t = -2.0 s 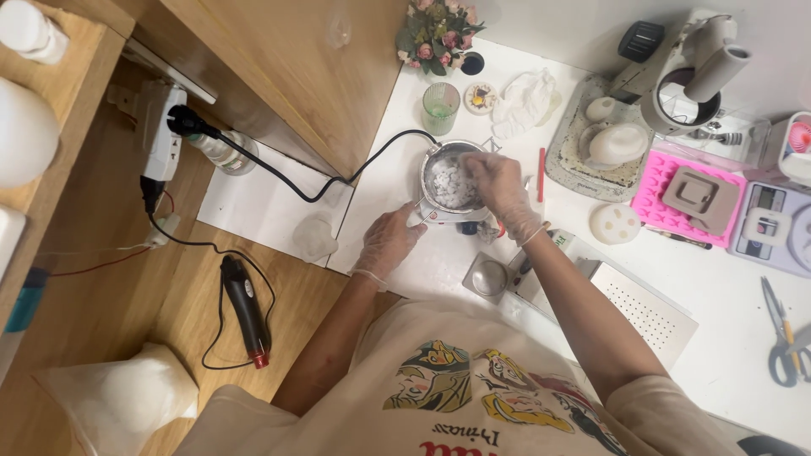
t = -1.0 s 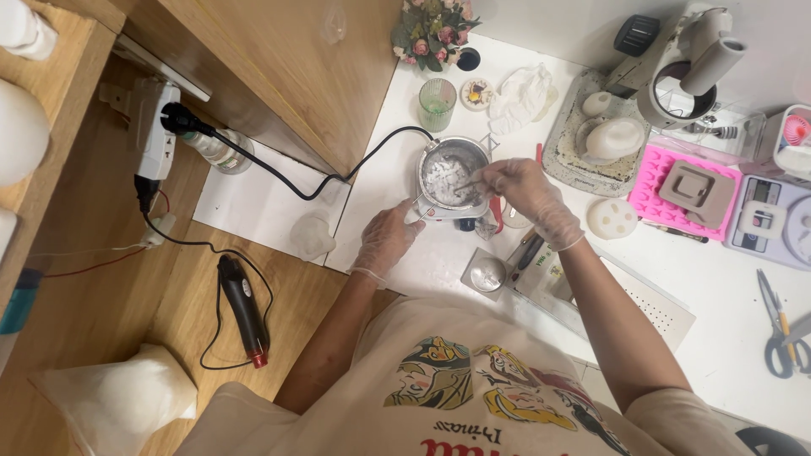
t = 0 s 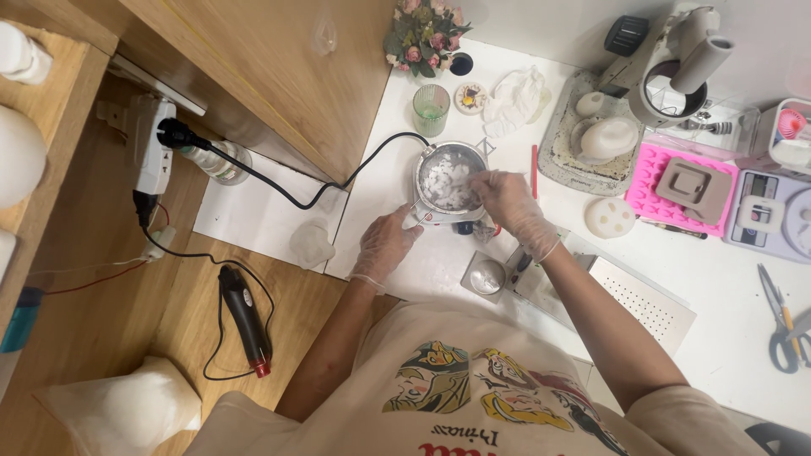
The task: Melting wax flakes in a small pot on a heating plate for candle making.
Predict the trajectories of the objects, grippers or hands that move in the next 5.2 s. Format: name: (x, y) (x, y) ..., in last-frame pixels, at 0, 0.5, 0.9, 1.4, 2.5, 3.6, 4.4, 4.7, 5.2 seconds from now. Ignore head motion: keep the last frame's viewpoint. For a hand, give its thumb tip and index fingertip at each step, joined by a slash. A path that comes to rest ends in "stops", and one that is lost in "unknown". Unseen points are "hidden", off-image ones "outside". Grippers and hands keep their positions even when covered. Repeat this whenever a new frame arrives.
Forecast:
metal stirring spoon: (461, 182) (462, 176) (483, 178) (479, 172) (467, 178) (445, 173) (451, 191) (462, 168) (447, 191)
right hand: (473, 186)/(468, 185) (468, 183)/(463, 178) (487, 174)/(481, 178) (498, 168)/(489, 167) (476, 184)/(469, 177) (459, 166)/(449, 167) (463, 182)/(456, 181) (476, 172)/(472, 166) (463, 181)/(459, 180)

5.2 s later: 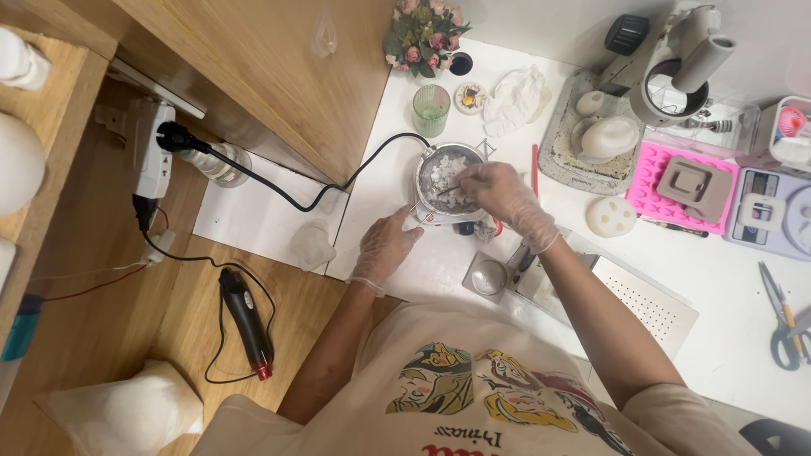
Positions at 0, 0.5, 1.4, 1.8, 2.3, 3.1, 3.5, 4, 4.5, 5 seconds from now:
metal stirring spoon: (447, 191) (450, 179) (465, 170) (475, 178) (479, 165) (484, 163) (473, 183) (477, 194) (477, 193) (484, 164)
right hand: (464, 182)/(460, 181) (456, 183)/(450, 182) (464, 172)/(462, 170) (486, 169)/(476, 174) (487, 171)/(481, 169) (497, 170)/(492, 164) (488, 178)/(477, 182) (486, 186)/(482, 192) (488, 182)/(490, 184) (491, 168)/(485, 163)

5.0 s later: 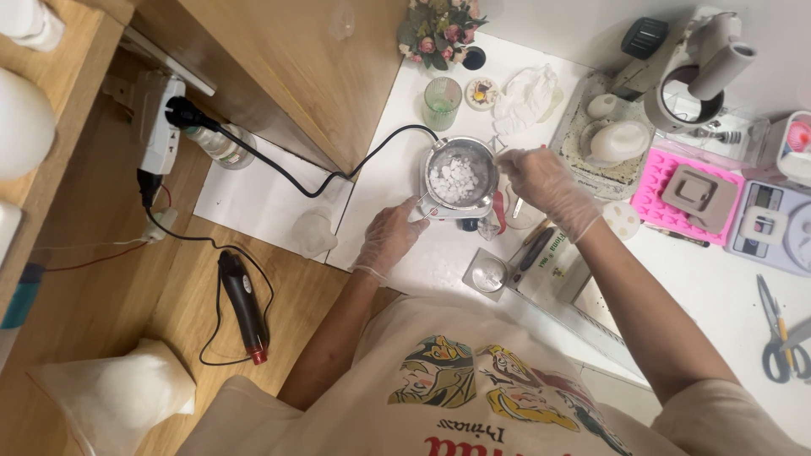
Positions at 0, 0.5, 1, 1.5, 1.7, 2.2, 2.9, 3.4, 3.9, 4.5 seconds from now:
metal stirring spoon: (494, 161) (491, 147) (475, 155) (459, 164) (478, 170) (461, 166) (454, 179) (461, 178) (477, 159) (481, 169)
right hand: (501, 165)/(495, 159) (505, 142)/(502, 151) (482, 158)/(477, 158) (473, 160)/(467, 159) (492, 163)/(487, 166) (476, 157)/(472, 160) (472, 169)/(466, 167) (472, 181)/(468, 176) (490, 166)/(485, 159) (502, 168)/(488, 167)

